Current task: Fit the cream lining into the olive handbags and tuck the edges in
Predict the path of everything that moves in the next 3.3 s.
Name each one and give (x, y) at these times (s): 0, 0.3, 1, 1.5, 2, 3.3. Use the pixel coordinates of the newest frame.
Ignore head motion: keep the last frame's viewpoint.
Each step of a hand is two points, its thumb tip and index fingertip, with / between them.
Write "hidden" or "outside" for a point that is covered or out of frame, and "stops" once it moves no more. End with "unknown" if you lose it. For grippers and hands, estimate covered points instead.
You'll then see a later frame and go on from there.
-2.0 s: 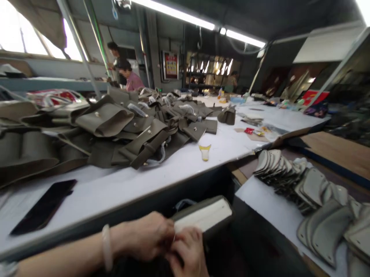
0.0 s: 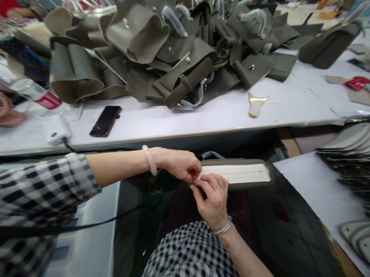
olive handbag with cream lining: (234, 173) (234, 173) (234, 178) (227, 177) (225, 176) (229, 172)
left hand: (189, 178)/(192, 182) (189, 180)/(192, 181) (189, 181)/(205, 163) (195, 182)/(192, 162) (192, 173)/(191, 162) (192, 171)/(196, 159)
right hand: (195, 184)/(195, 187) (195, 183)/(195, 185) (207, 194)/(211, 184) (273, 199)/(281, 194) (275, 167)/(265, 161) (267, 169)/(260, 159)

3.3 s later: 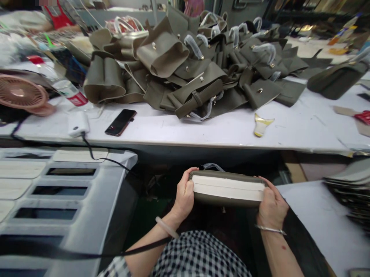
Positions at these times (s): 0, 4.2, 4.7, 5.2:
olive handbag with cream lining: (228, 189) (223, 192) (223, 191) (222, 179)
olive base panel with four studs: hidden outside outside (252, 211)
left hand: (192, 182)/(197, 171) (185, 168)/(186, 166) (197, 188)/(191, 165) (186, 188)/(204, 185)
right hand: (266, 191)/(260, 180) outside unknown

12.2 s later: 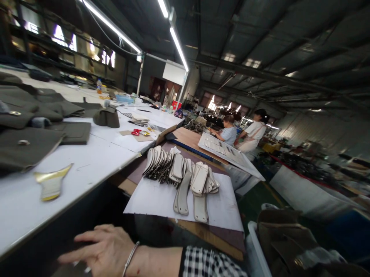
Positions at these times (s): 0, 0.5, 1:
olive base panel with four studs: (74, 270) outside outside

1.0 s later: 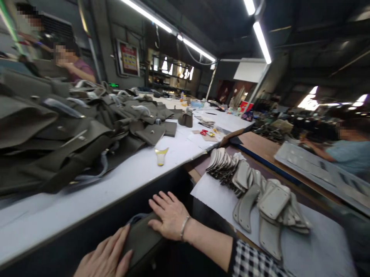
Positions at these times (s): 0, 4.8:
right hand: (149, 223)/(150, 201) outside

